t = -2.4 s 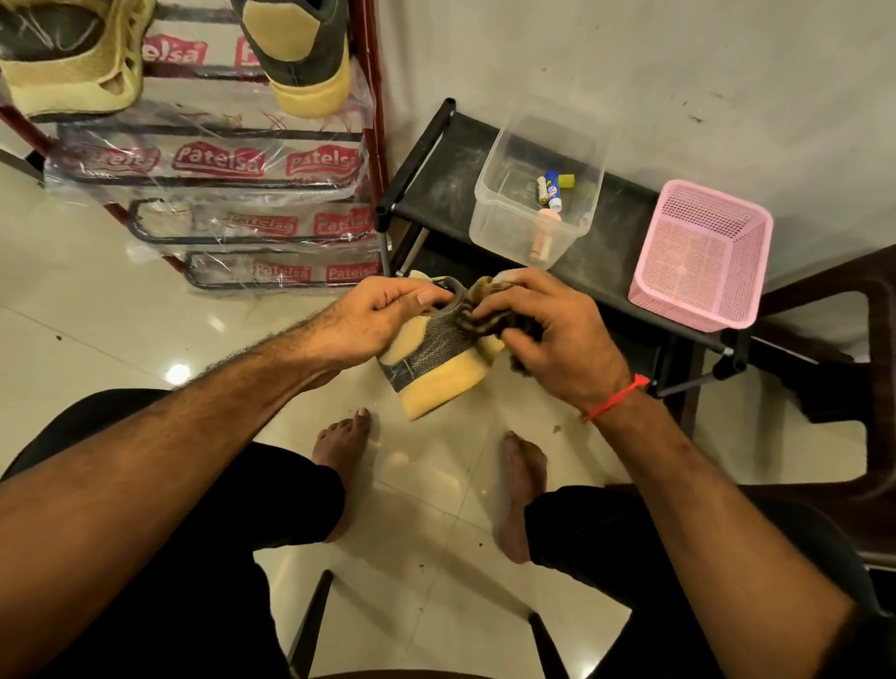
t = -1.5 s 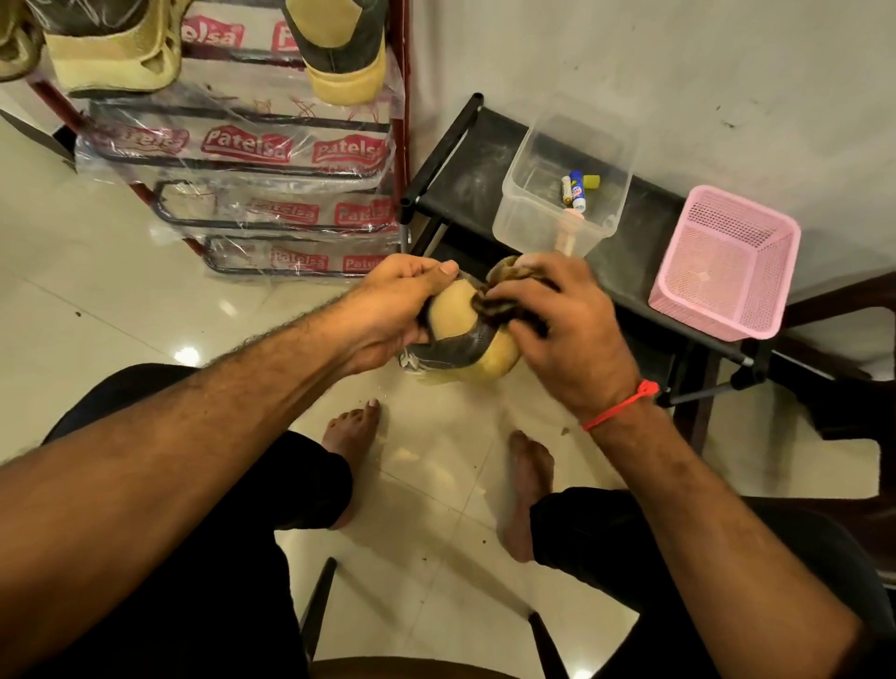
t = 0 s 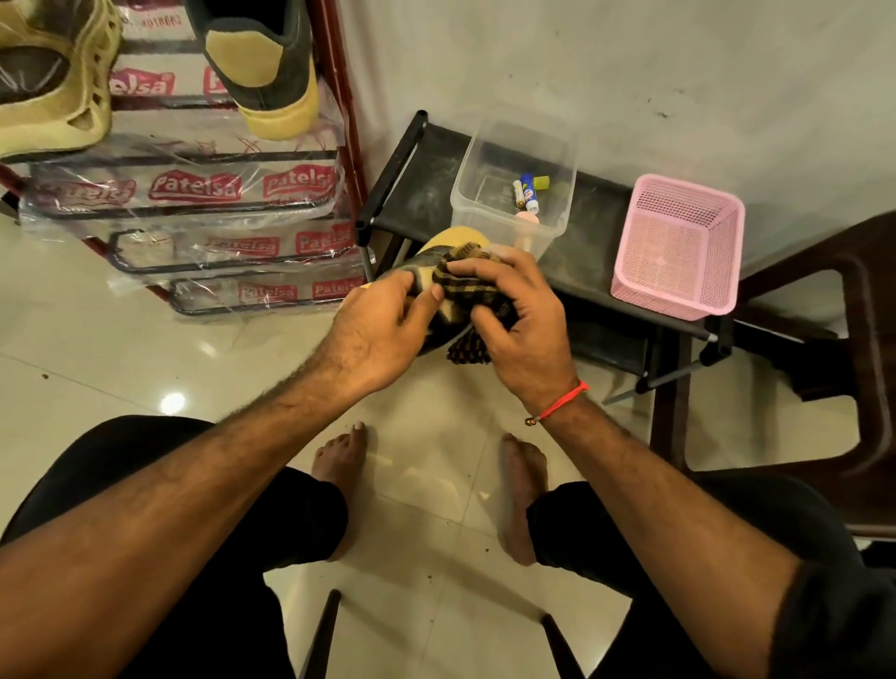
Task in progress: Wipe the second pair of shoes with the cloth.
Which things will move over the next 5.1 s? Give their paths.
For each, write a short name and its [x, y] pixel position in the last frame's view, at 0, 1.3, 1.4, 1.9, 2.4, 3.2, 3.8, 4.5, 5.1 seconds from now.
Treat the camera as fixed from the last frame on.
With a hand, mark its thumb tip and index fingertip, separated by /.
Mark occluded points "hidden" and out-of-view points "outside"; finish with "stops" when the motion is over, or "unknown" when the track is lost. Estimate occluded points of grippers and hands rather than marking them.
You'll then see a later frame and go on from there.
grey and yellow sneaker: [434, 287] [429, 379] [431, 371] [394, 339] [370, 325] [362, 346] [383, 338] [396, 311] [376, 299]
dark checked cloth: [470, 291] [456, 288] [452, 284] [413, 336] [379, 395] [377, 431] [446, 344] [489, 293] [480, 300]
left hand: [437, 284]/[434, 302] [390, 258]/[407, 268] [391, 253]/[406, 263] [352, 232]/[358, 238] [319, 225]/[328, 241] [310, 244]/[318, 258] [303, 232]/[332, 258] [394, 284]/[361, 268] [338, 229]/[323, 261]
right hand: [482, 307]/[461, 262] [460, 281]/[444, 241] [457, 283]/[441, 243] [403, 361]/[389, 334] [373, 416]/[365, 397] [376, 450]/[363, 433] [437, 342]/[410, 322] [490, 284]/[473, 258] [473, 321]/[474, 278]

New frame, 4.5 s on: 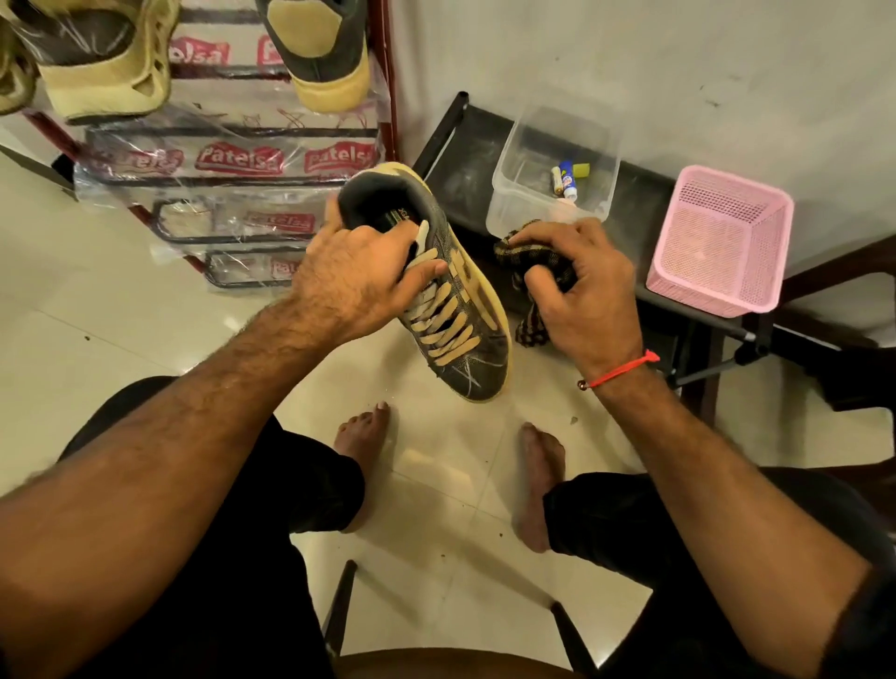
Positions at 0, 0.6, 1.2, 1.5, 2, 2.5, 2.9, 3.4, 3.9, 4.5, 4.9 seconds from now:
grey and yellow sneaker: [437, 287] [417, 275] [439, 256] [434, 259] [441, 280] [422, 280] [422, 292] [405, 279] [404, 267] [418, 270] [459, 278]
dark checked cloth: [532, 273] [521, 281] [532, 268] [533, 272] [549, 283] [521, 322] [535, 324] [531, 341] [542, 320] [530, 275] [571, 243]
left hand: [438, 259]/[403, 243] [385, 203]/[368, 234] [409, 199]/[394, 228] [409, 198]/[393, 223] [417, 206]/[408, 219] [410, 217]/[401, 226] [407, 218]/[400, 227] [396, 206]/[392, 213] [384, 176]/[366, 202] [375, 182]/[383, 216] [400, 243]/[408, 261]
right hand: [534, 263]/[518, 237] [513, 301]/[515, 258] [518, 300]/[507, 258] [525, 292]/[518, 252] [543, 291]/[522, 253] [511, 326]/[487, 299] [524, 331]/[502, 308] [512, 341]/[494, 320] [531, 321]/[513, 302] [530, 287]/[525, 258] [554, 259]/[552, 229]

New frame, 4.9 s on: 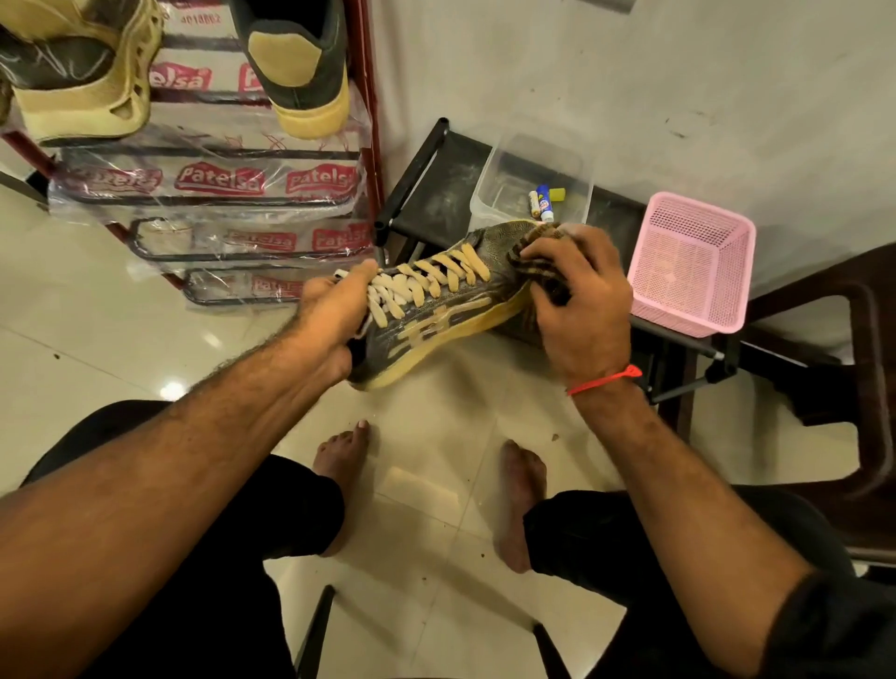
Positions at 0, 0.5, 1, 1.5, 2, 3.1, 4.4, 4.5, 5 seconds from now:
grey and yellow sneaker: [437, 301] [467, 297] [465, 270] [451, 277] [493, 235] [470, 289] [468, 272] [477, 272] [445, 296]
dark checked cloth: [543, 269] [507, 278] [407, 367] [479, 303] [489, 314] [550, 256] [505, 292] [556, 266] [519, 296]
left hand: [378, 266]/[386, 283] [416, 286]/[424, 315] [396, 271]/[386, 295] [410, 289]/[420, 312] [449, 265]/[441, 248] [425, 275]/[446, 271] [439, 293]/[455, 270] [435, 292]/[450, 268] [418, 260]/[422, 239]
right hand: [528, 284]/[525, 255] [483, 299]/[475, 274] [412, 363]/[395, 349] [470, 314]/[454, 288] [487, 313]/[477, 278] [528, 270]/[513, 241] [519, 293]/[497, 253] [566, 279]/[552, 238] [518, 285]/[501, 251]

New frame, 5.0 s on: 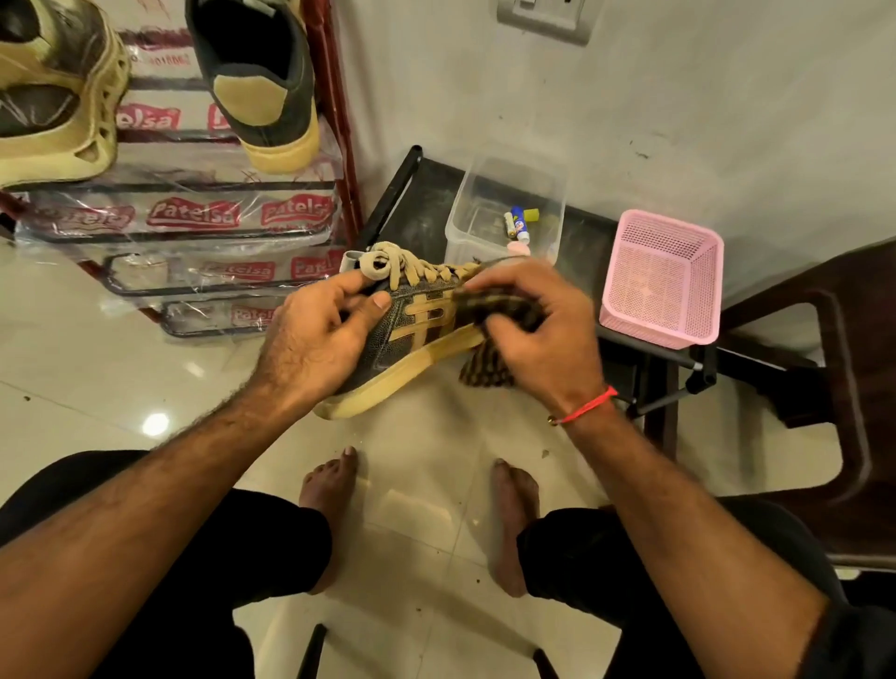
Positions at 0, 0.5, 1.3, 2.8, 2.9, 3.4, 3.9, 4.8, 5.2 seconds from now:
grey and yellow sneaker: [420, 325] [416, 345] [429, 384] [398, 361] [390, 364] [412, 373] [403, 371] [431, 371] [407, 364]
dark checked cloth: [493, 322] [509, 286] [481, 298] [431, 355] [423, 375] [474, 323] [418, 342] [487, 308] [472, 307]
left hand: [390, 292]/[395, 269] [388, 308]/[407, 302] [420, 301]/[440, 341] [396, 293]/[393, 329] [394, 292]/[390, 329] [395, 286]/[408, 330] [378, 264]/[446, 298] [440, 350]/[408, 258] [418, 299]/[409, 251]
right hand: [492, 311]/[473, 279] [493, 301]/[506, 252] [479, 305]/[488, 270] [428, 361]/[400, 339] [417, 384]/[386, 370] [470, 324]/[455, 297] [420, 354]/[407, 316] [491, 290]/[501, 267] [466, 299]/[473, 273]

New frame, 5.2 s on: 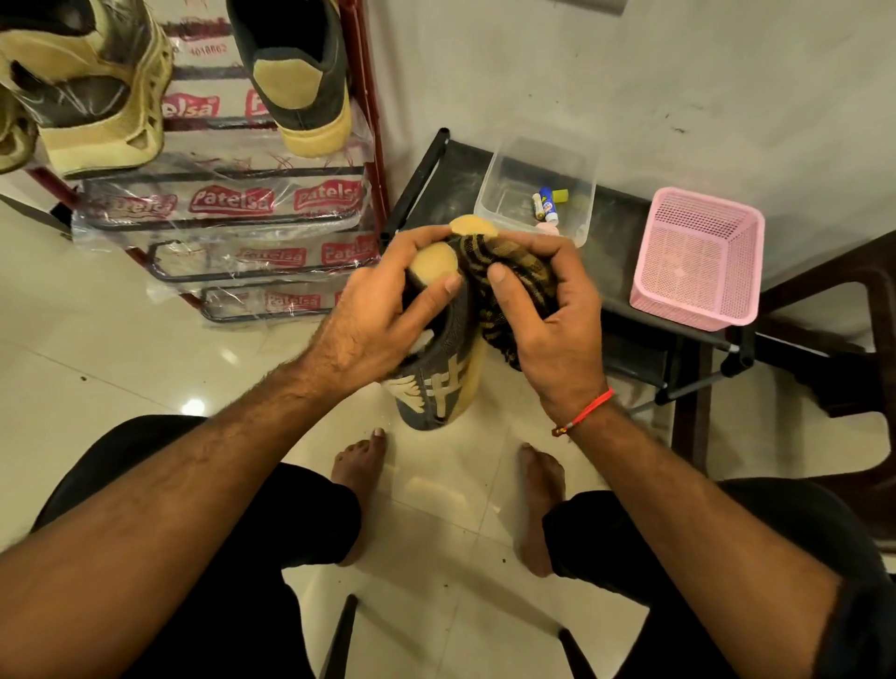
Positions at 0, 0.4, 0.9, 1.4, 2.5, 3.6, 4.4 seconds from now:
grey and yellow sneaker: [440, 339] [425, 379] [387, 333] [417, 374] [404, 291] [401, 262] [437, 307]
dark checked cloth: [504, 283] [451, 297] [427, 409] [477, 343] [478, 305] [463, 301] [565, 275]
left hand: [450, 274]/[441, 229] [401, 247]/[415, 240] [326, 224]/[341, 223] [430, 344]/[400, 208] [369, 276]/[311, 213] [388, 263]/[335, 180] [409, 281]/[398, 283]
right hand: [497, 275]/[505, 248] [455, 301]/[449, 273] [418, 401]/[401, 386] [468, 310]/[466, 292] [484, 310]/[479, 285] [474, 310]/[462, 281] [552, 264]/[561, 241]

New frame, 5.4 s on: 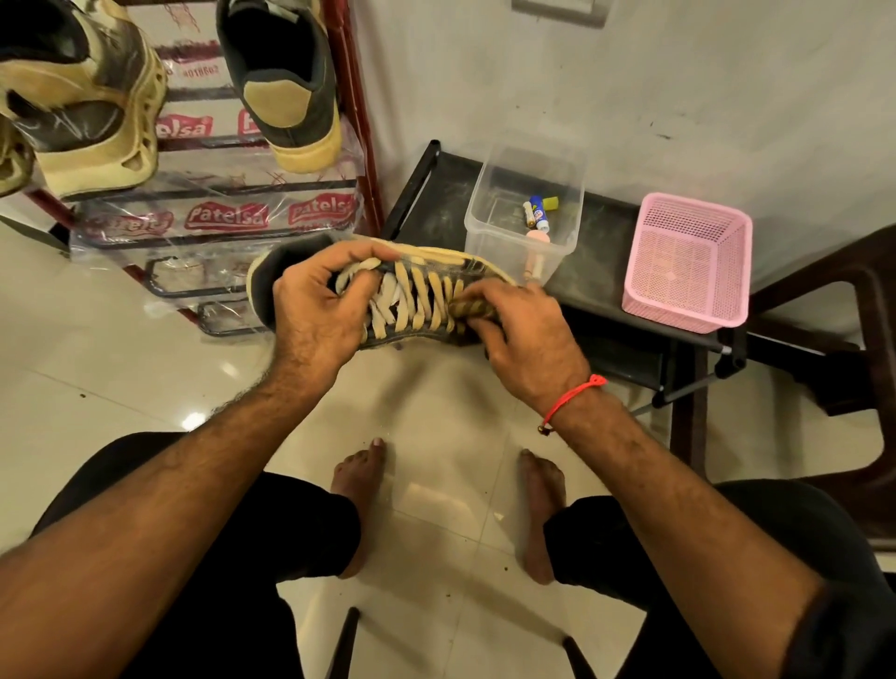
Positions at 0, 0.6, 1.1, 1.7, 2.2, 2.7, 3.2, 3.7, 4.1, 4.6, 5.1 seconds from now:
grey and yellow sneaker: [392, 294] [424, 282] [441, 301] [450, 300] [463, 285] [433, 293] [409, 278] [383, 306] [360, 348] [373, 347] [399, 355]
dark checked cloth: [473, 311] [487, 285] [451, 308] [471, 289] [518, 285] [435, 301] [415, 332] [465, 305] [397, 373] [409, 370] [476, 302]
left hand: [371, 270]/[393, 250] [381, 288]/[410, 289] [401, 304]/[408, 289] [406, 297]/[429, 292] [427, 260]/[429, 258] [386, 256]/[389, 240] [358, 244]/[367, 234] [366, 242]/[337, 185] [364, 289]/[308, 204] [368, 298]/[331, 214] [405, 342]/[397, 231]
right hand: [474, 319]/[460, 298] [475, 288]/[477, 259] [449, 325]/[426, 298] [469, 292]/[455, 266] [514, 258]/[522, 228] [429, 315]/[411, 287] [426, 335]/[397, 310] [456, 283]/[444, 252] [402, 365]/[370, 339] [417, 357]/[384, 348] [470, 298]/[454, 275]

